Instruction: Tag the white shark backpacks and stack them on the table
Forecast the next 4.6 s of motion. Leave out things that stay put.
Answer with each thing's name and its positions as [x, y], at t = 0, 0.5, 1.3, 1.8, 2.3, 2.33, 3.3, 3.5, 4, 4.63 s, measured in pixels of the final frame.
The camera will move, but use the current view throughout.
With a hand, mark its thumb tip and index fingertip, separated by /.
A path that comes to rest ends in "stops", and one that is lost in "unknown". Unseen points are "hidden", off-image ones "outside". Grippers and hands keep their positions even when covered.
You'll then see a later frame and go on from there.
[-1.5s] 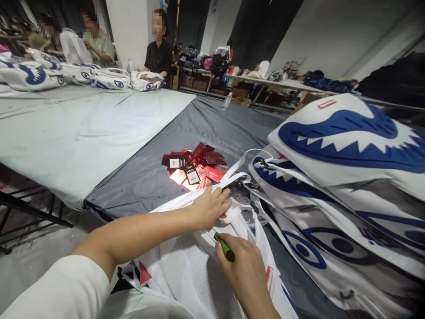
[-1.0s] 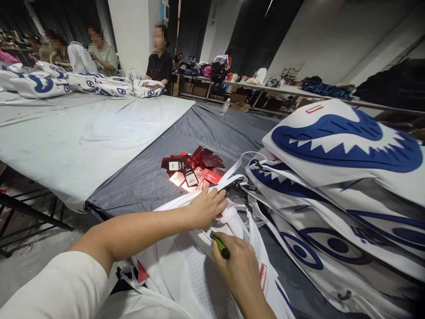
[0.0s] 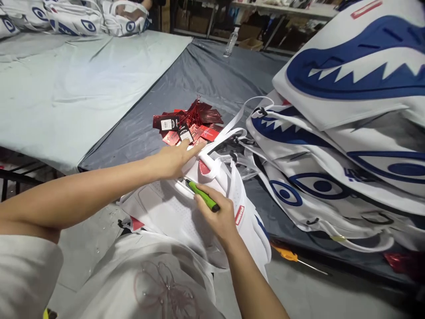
white shark backpack: [193, 213] [183, 213] [184, 206] stops
green and black hand tool: [204, 196] [197, 156] [185, 146] [186, 145] [198, 178] [194, 181] [179, 182] [178, 182] [180, 182] [183, 182]
left hand: [180, 174]/[204, 144] [172, 172]/[179, 138] [168, 170]/[179, 138] stops
right hand: [198, 195]/[195, 186] [185, 175]/[188, 156] [177, 168]/[177, 147] [177, 169]/[178, 147] [192, 178]/[192, 168] [189, 178]/[189, 172] [180, 185]/[174, 176] stops

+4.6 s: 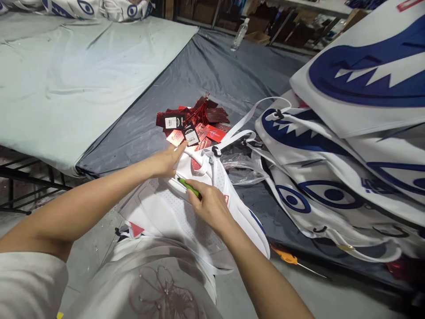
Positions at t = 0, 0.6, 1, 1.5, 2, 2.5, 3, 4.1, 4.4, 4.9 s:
white shark backpack: [189, 214] [191, 214] [193, 213] [194, 216] [195, 212] [191, 205] [190, 203] [190, 209] [189, 211] [185, 218]
green and black hand tool: [190, 188] [186, 186] [186, 186] [191, 189] [287, 186] hidden hidden [257, 196] [258, 197] [270, 222]
small dark label: hidden hidden hidden hidden hidden hidden hidden [249, 181] [250, 181] [230, 199]
left hand: [173, 173]/[187, 142] [173, 169]/[186, 142] [173, 168]/[186, 143] [173, 169]/[186, 142] [173, 171]/[185, 143] [175, 172]/[186, 144] [175, 172]/[187, 144] [175, 170]/[184, 141] [175, 171]/[184, 141] [222, 189]/[221, 185]
right hand: [188, 191]/[181, 181] [186, 191]/[179, 181] [185, 190]/[179, 179] [188, 190]/[182, 181] [285, 189]/[274, 173] [234, 166]/[231, 167] [226, 165]/[231, 166] [250, 174]/[252, 173] [256, 174]/[259, 173] [242, 203]/[241, 200]

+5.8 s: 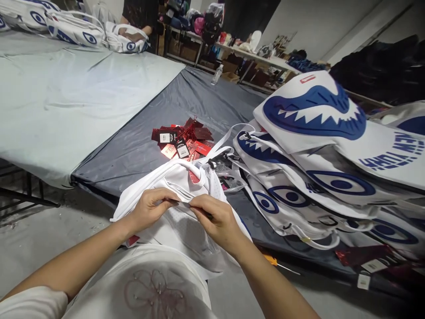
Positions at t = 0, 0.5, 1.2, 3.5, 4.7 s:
white shark backpack: [181, 222] [179, 217] [182, 214] hidden outside
small dark label: [184, 204] [186, 193] [179, 187] hidden hidden
clear plastic bag of labels: [228, 175] [228, 175] [228, 175] hidden [216, 179]
left hand: [174, 200]/[180, 202] [165, 195]/[156, 170] [161, 193]/[158, 173] outside [205, 176]/[203, 176]
right hand: [192, 208]/[186, 210] [194, 192]/[189, 194] [185, 191]/[182, 195] unknown

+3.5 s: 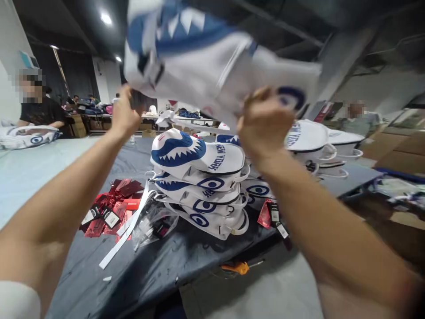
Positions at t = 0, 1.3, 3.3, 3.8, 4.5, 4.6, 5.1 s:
white shark backpack: [216, 62] [205, 134] stops
green and black hand tool: hidden [167, 229] [150, 243] stops
red and black hang tag set: hidden hidden [132, 221] [196, 298] [193, 280] [190, 282] [195, 261]
left hand: [144, 108]/[133, 90] [142, 229]/[142, 230] unknown
right hand: [242, 110]/[245, 108] [175, 218]/[174, 227] [166, 213]/[162, 213] [212, 246]/[207, 244] [224, 238]/[222, 239] [226, 235]/[224, 235] [228, 231]/[224, 227]

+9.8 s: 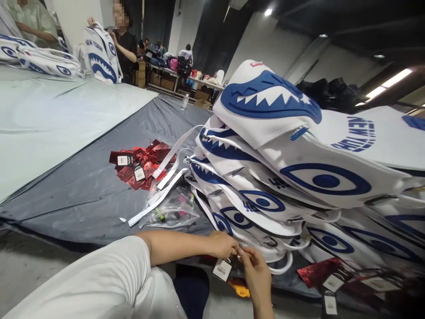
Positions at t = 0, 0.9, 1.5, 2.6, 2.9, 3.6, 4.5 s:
red and black hang tag set: [222, 269] [221, 260] [221, 264] [217, 258] stops
red and black hang tag set: hidden hidden hidden [128, 164] [118, 171] [139, 182] [217, 248]
left hand: [237, 255]/[235, 251] [235, 251]/[234, 249] [234, 251]/[234, 250] [144, 169]/[144, 170] [138, 179]/[138, 182] [134, 171]/[138, 170] [247, 235]/[249, 238]

